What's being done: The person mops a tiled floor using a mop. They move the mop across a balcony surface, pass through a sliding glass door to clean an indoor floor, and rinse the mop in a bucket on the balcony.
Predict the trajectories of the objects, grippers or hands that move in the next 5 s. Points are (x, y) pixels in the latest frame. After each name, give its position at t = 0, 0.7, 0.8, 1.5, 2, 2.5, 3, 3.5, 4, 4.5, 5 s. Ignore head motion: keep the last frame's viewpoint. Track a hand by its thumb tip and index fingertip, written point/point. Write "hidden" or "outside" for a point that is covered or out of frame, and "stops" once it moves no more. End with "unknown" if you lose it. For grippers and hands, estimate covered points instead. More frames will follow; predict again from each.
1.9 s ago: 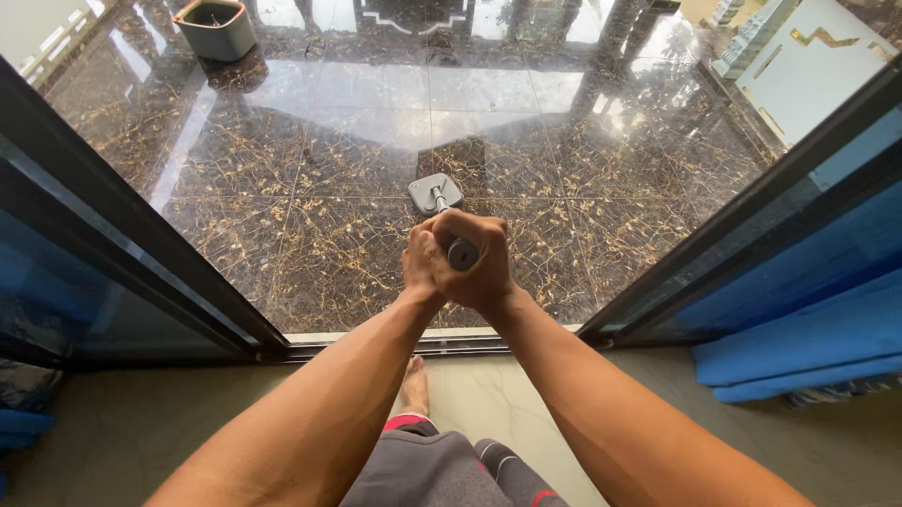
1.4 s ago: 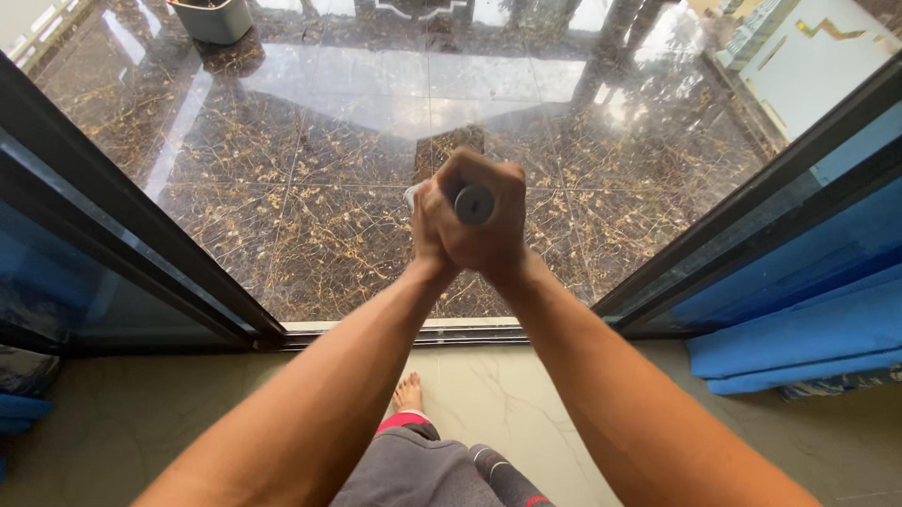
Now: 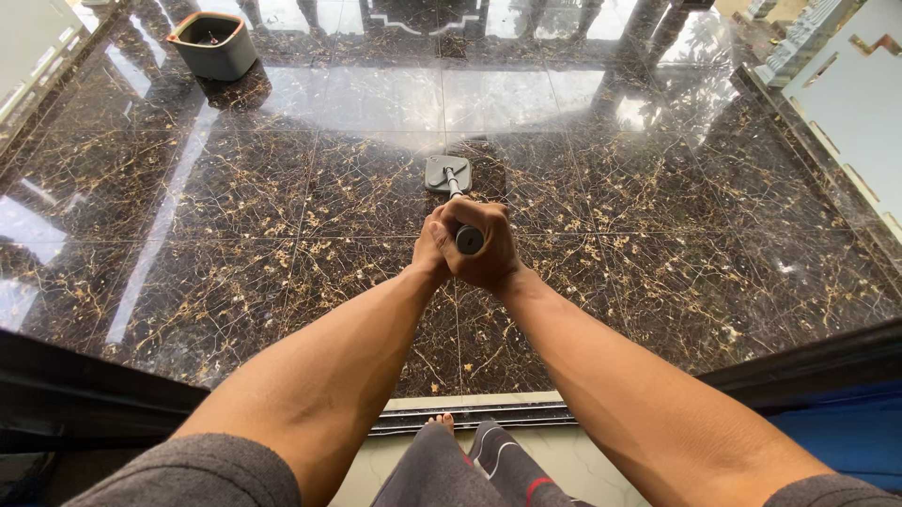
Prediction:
flat mop with grey square head and metal pole: (455, 193) (451, 385) (447, 410) outside outside outside outside hidden hidden hidden hidden
left hand: (478, 233)/(463, 211) (489, 403)/(477, 376) (487, 426)/(471, 384) outside outside outside outside unknown
right hand: (436, 223)/(447, 232) (423, 482)/(440, 486) outside outside outside outside unknown

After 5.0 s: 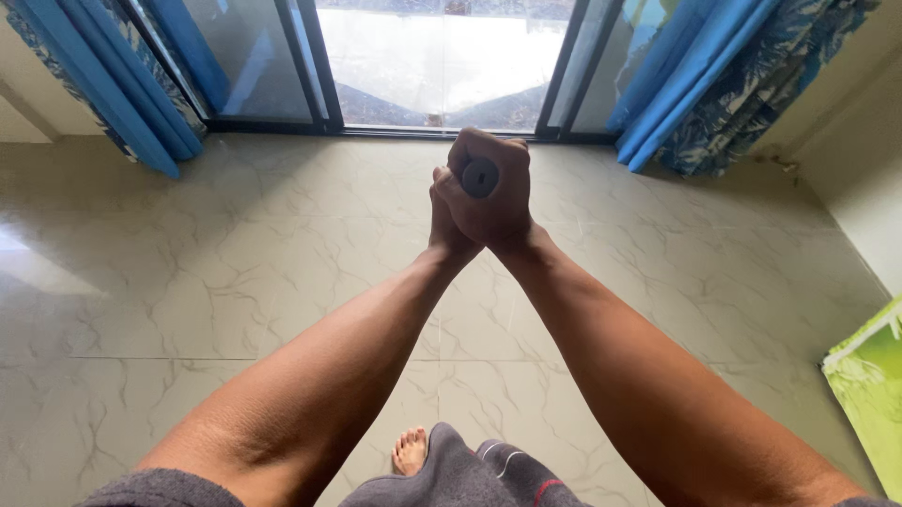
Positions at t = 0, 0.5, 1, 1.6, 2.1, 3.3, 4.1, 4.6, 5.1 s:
flat mop with grey square head and metal pole: (478, 179) (503, 206) (510, 165) (487, 193) (456, 183) (531, 191) (470, 202) (455, 204) (487, 185)
left hand: (505, 190)/(489, 180) (529, 212)/(511, 206) (527, 184)/(500, 182) (507, 204)/(484, 190) (476, 208)/(459, 195) (540, 219)/(515, 204) (493, 248)/(487, 232) (475, 251)/(470, 242) (503, 216)/(482, 209)
right hand: (446, 171)/(460, 177) (474, 203)/(493, 210) (479, 150)/(491, 162) (457, 175)/(472, 182) (434, 177)/(448, 182) (496, 190)/(516, 203) (458, 233)/(468, 236) (439, 243)/(450, 247) (453, 184)/(467, 195)

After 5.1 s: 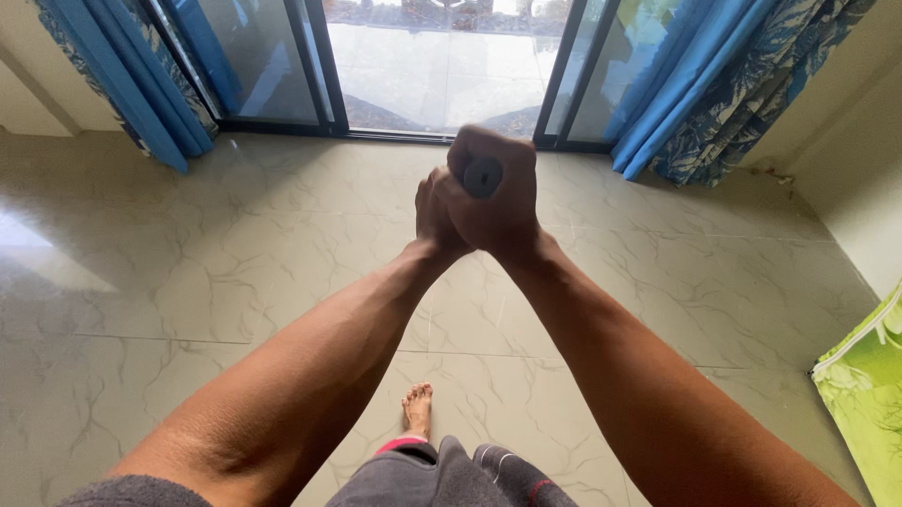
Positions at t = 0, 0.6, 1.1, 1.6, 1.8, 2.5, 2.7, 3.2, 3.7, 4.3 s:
flat mop with grey square head and metal pole: (481, 177) (453, 209) (436, 185) (433, 160) (428, 169) (436, 190) (475, 203) (510, 221) (432, 156) (429, 154)
left hand: (496, 209)/(477, 203) (477, 217)/(459, 217) (463, 228)/(451, 207) (451, 202)/(445, 187) (443, 219)/(442, 202) (458, 233)/(452, 217) (489, 208)/(478, 206) (493, 191)/(506, 208) (463, 192)/(457, 190) (441, 211)/(451, 187)
right hand: (450, 173)/(462, 182) (416, 199)/(433, 206) (415, 206)/(426, 211) (405, 176)/(419, 177) (401, 195)/(413, 195) (413, 217)/(424, 219) (438, 190)/(451, 197) (485, 179)/(496, 225) (422, 158)/(426, 172) (420, 182)/(429, 193)

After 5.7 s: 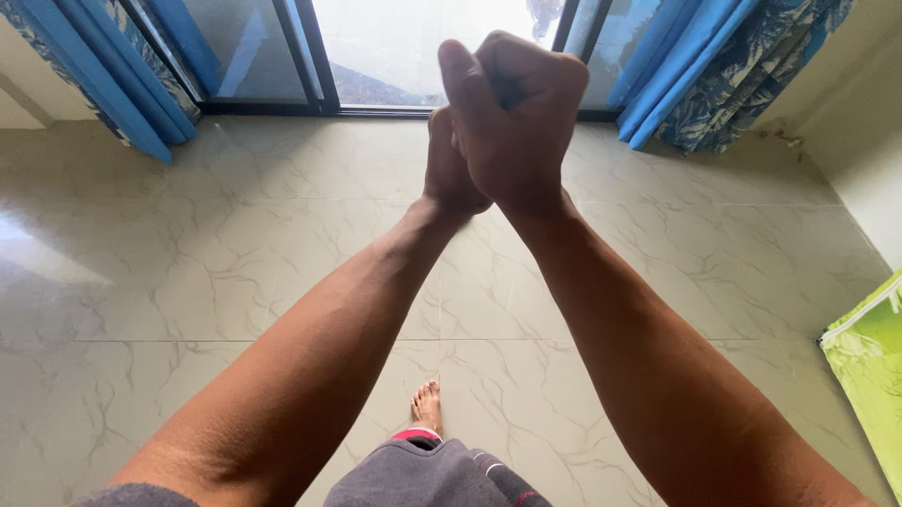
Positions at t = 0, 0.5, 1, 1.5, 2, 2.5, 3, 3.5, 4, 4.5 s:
flat mop with grey square head and metal pole: (503, 96) (440, 123) (399, 110) (401, 119) (391, 142) (371, 194) (388, 71) (376, 128) (380, 132) (366, 138)
left hand: (520, 128)/(502, 147) (466, 121)/(458, 129) (438, 151)/(443, 148) (415, 170)/(424, 158) (415, 161)/(407, 152) (429, 105)/(416, 111) (421, 106)/(410, 117) (419, 159)/(424, 162) (397, 196)/(408, 167) (388, 191)/(394, 170)
right hand: (452, 38)/(466, 105) (402, 81)/(418, 118) (399, 104)/(411, 127) (387, 143)/(404, 160) (359, 117)/(379, 142) outside/(331, 62) (324, 29)/(346, 88) (368, 130)/(373, 143) (364, 173)/(382, 183) (347, 166)/(363, 179)

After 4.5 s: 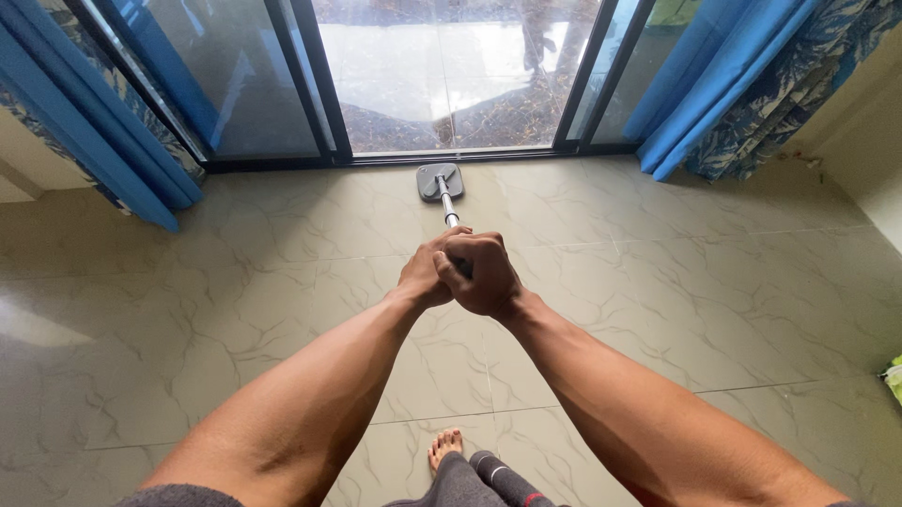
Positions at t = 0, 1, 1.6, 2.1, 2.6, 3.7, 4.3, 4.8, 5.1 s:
flat mop with grey square head and metal pole: (450, 214) (615, 292) (475, 213) (440, 123) outside outside outside outside outside
left hand: (471, 267)/(472, 240) (618, 290)/(585, 295) (488, 216)/(498, 228) (468, 138)/(466, 129) (483, 3)/outside outside outside outside outside
right hand: (440, 256)/(459, 269) (597, 309)/(587, 368) (467, 251)/(481, 266) (428, 83)/(437, 105) outside unknown

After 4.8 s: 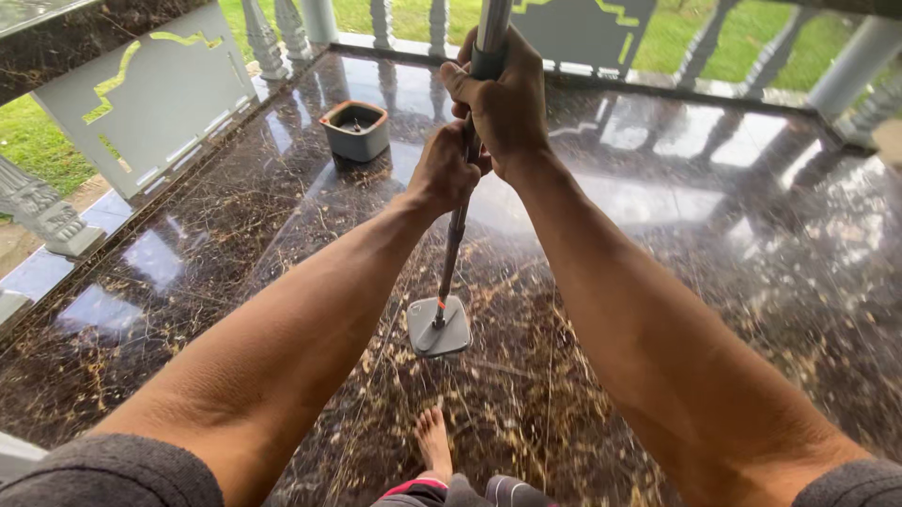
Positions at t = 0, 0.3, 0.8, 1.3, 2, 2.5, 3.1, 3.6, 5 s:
flat mop with grey square head and metal pole: (462, 206) (421, 168) (380, 104) (334, 31) (308, 19) (317, 5) (330, 15) (324, 17) (321, 39)
left hand: (482, 159)/(481, 153) (448, 130)/(441, 123) (409, 72)/(403, 54) outside (333, 1)/outside outside outside outside (335, 35)/(332, 41)
right hand: (444, 68)/(467, 62) (397, 42)/(414, 35) outside outside outside outside outside outside outside

